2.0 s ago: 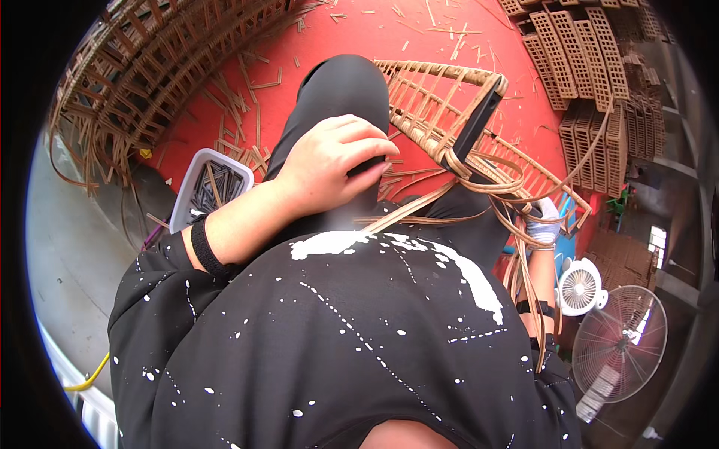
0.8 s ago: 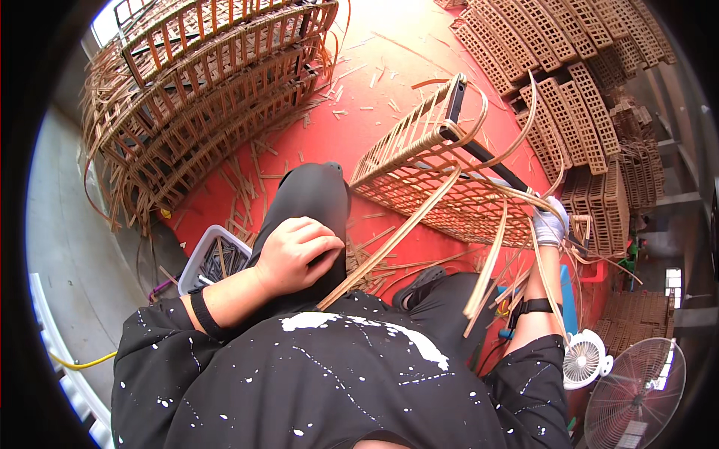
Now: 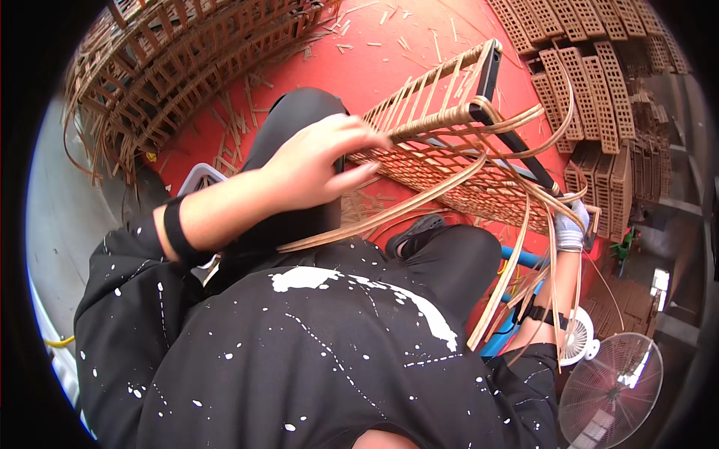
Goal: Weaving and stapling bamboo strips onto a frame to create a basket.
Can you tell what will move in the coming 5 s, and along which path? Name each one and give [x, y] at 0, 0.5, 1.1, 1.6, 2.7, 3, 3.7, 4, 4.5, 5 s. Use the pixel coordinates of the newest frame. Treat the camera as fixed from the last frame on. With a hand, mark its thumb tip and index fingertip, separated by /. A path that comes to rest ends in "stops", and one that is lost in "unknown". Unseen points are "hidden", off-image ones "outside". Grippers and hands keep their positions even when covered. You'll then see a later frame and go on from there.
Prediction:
woven basket frame: [466, 157] [474, 147] [479, 150] [479, 154] [471, 152] [474, 157] [478, 159] [480, 163] [479, 162] [486, 175]
short bamboo strip: [519, 118] [537, 83] [541, 105] [538, 107] [536, 100] [535, 105] [525, 106] [518, 110] [513, 110] [509, 120]
left hand: [371, 170]/[383, 148] [460, 114]/[462, 100] [460, 106]/[455, 111] [450, 127]/[449, 129] [461, 132]/[466, 116] [455, 145]/[468, 125] [462, 151]/[458, 124] [464, 149]/[445, 128] [460, 139]/[441, 127] [439, 168]/[450, 122]
right hand: [558, 200]/[557, 200] [551, 190]/[556, 184] [542, 182]/[550, 172] [542, 186]/[548, 179] [543, 179]/[547, 172] [540, 185]/[545, 178] [538, 184]/[543, 178] [535, 185]/[543, 179] [534, 189]/[542, 181] [532, 198]/[542, 189]

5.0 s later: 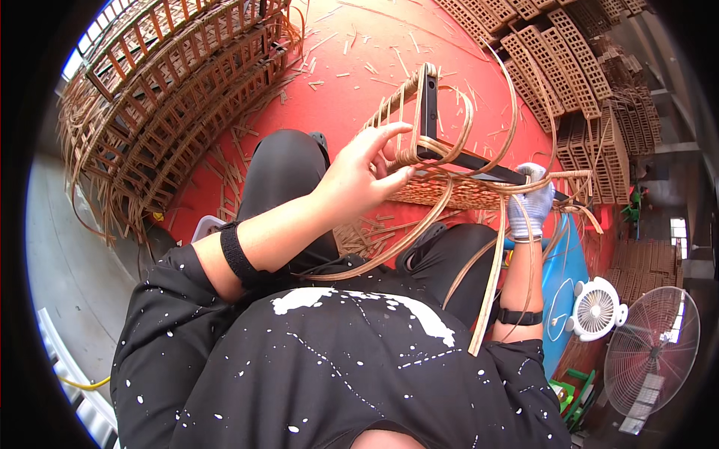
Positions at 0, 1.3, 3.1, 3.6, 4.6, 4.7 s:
woven basket frame: [461, 171] [462, 185] [507, 237] [522, 232] [534, 229] [532, 231]
short bamboo strip: [469, 114] [450, 129] [471, 149] [478, 180] [504, 184] [506, 171]
left hand: [409, 174]/[409, 130] [401, 162]/[393, 168] [428, 214]/[437, 228] [443, 191]/[443, 204] [482, 184]/[473, 205] [481, 168]/[470, 191]
right hand: [515, 182]/[522, 171] [507, 187]/[518, 176] [547, 267]/[566, 244] [434, 211]/[463, 188] stops

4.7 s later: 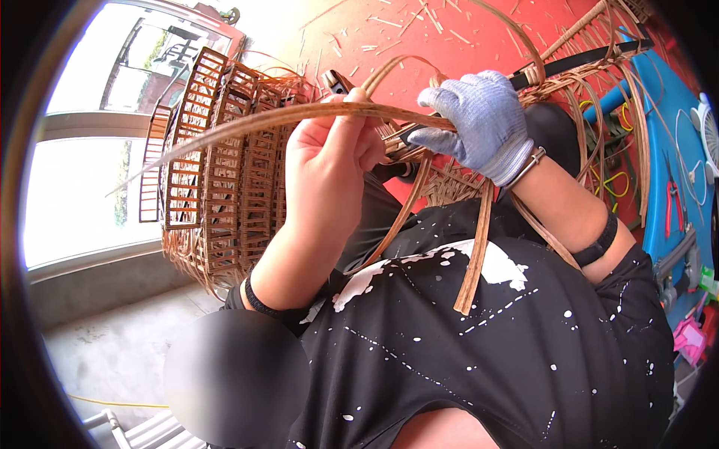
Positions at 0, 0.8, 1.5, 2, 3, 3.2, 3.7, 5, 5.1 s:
woven basket frame: [528, 81] [518, 80] [444, 95] [471, 73] [506, 97] [488, 100] [468, 118] [420, 136] [425, 136]
grey pneumatic staple gun: [676, 267] [676, 267] [676, 267] [676, 267] [676, 267] [676, 267] [675, 267] [176, 277] [178, 271]
short bamboo strip: [388, 67] [327, 43] [346, 29] [329, 28] [295, 30] [293, 53] [333, 35] [313, 27] [315, 22]
left hand: [357, 93]/[365, 121] [342, 75]/[354, 88] [352, 80]/[349, 72] [347, 75]/[341, 66] [317, 78]/[321, 65] [318, 91]/[317, 75] [358, 92]/[353, 84] [360, 83]/[363, 74] [365, 79]/[365, 71]
right hand: [413, 140]/[433, 102] [415, 141]/[431, 105] [418, 148]/[424, 103] [400, 176]/[372, 131] [714, 207]/[711, 221] [703, 258]/[707, 263] [680, 206]/[682, 206] [523, 159]/[525, 109] [492, 158]/[508, 126]

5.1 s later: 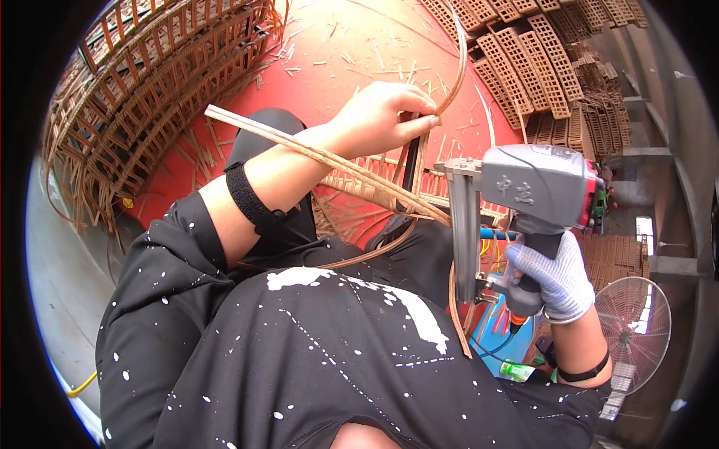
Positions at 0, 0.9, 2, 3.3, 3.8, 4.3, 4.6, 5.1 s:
woven basket frame: [427, 193] [413, 195] [412, 193] [446, 197] [448, 198] [446, 202] stops
grey pneumatic staple gun: [522, 213] [495, 197] [498, 186] [492, 357] [479, 365] stops
red-handled snips: [506, 312] [506, 312] [506, 312] [506, 312] [506, 312] [514, 314] [518, 316] [546, 224]
short bamboo strip: [462, 62] [471, 61] [466, 58] [406, 55] [401, 66] [422, 60] [426, 74] [413, 81]
left hand: [433, 123]/[432, 115] [435, 126]/[430, 117] [435, 126]/[429, 117] [383, 94]/[394, 91] [384, 86]/[392, 84] [409, 133]/[416, 124] [413, 134]/[412, 128] [411, 146]/[411, 138]
right hand: [509, 251]/[512, 238] [496, 230]/[497, 224] [498, 221]/[500, 212] [505, 357]/[496, 351] [511, 352]/[520, 364] [497, 327]/[503, 328] [510, 314]/[512, 317] [532, 230]/[546, 221]

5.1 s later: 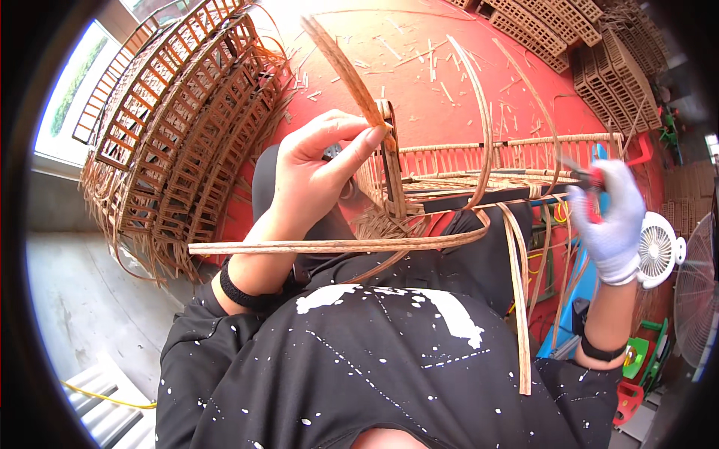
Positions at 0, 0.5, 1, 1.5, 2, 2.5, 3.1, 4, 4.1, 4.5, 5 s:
woven basket frame: [477, 180] [460, 183] [475, 177] [475, 177] [475, 177] [475, 177] [471, 157] [465, 143] stops
red-handled snips: [584, 180] [463, 156] [485, 148] [636, 268] [605, 289] hidden hidden [594, 293] stops
short bamboo strip: [348, 76] [355, 62] [328, 75] [284, 137] [405, 118] [410, 112] [399, 80] [323, 122] [342, 146] [358, 171] [363, 163]
left hand: [378, 140]/[378, 132] [380, 146]/[387, 136] [339, 108]/[349, 98] [304, 158]/[306, 155] [416, 191]/[407, 175] [415, 169]/[405, 158] [403, 118]/[393, 113] [344, 146]/[349, 148] [357, 171]/[359, 172] [366, 181]/[366, 184] [371, 179]/[374, 179]
right hand: [581, 189]/[594, 174] [475, 166]/[495, 148] [494, 159]/[505, 148] [629, 263]/[643, 263] [596, 288]/[606, 290] [606, 248]/[622, 248] [514, 165]/[537, 153] [500, 136]/[526, 131] [496, 138]/[525, 130] [497, 140]/[526, 133] [502, 142]/[531, 132]

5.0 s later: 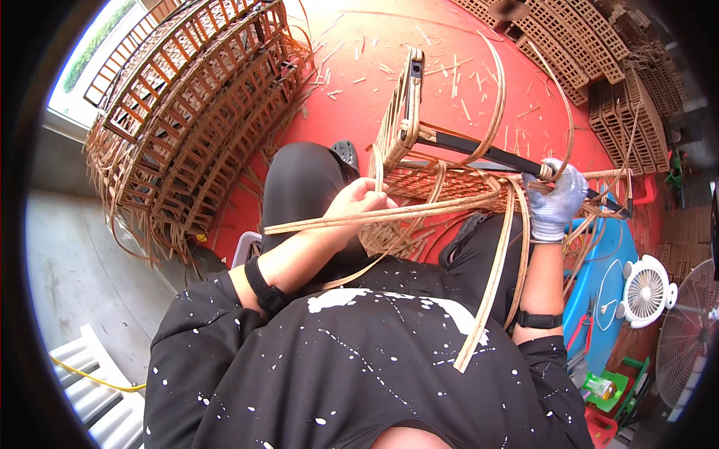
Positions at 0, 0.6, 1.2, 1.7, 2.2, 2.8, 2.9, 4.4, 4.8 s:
woven basket frame: [477, 171] [485, 175] [485, 171] [500, 171] [501, 167] [503, 169] [503, 169] [492, 159] [492, 159]
short bamboo strip: [379, 174] [371, 176] [366, 168] [347, 150] [348, 172] [340, 180] [340, 180] [424, 44] [427, 47]
left hand: [385, 191]/[387, 191] [376, 187]/[382, 191] [372, 184]/[378, 186] [349, 176]/[353, 171] [353, 175]/[360, 171] [359, 178]/[361, 174] [358, 176]/[360, 173] [431, 75]/[422, 70] [432, 74]/[420, 74]
right hand: [519, 171]/[548, 165] [513, 174]/[543, 164] [521, 181]/[554, 162] [519, 175]/[550, 151] [524, 153]/[551, 131] [528, 154]/[556, 131] [529, 154]/[556, 132] [582, 328]/[592, 329] [584, 370]/[590, 378]

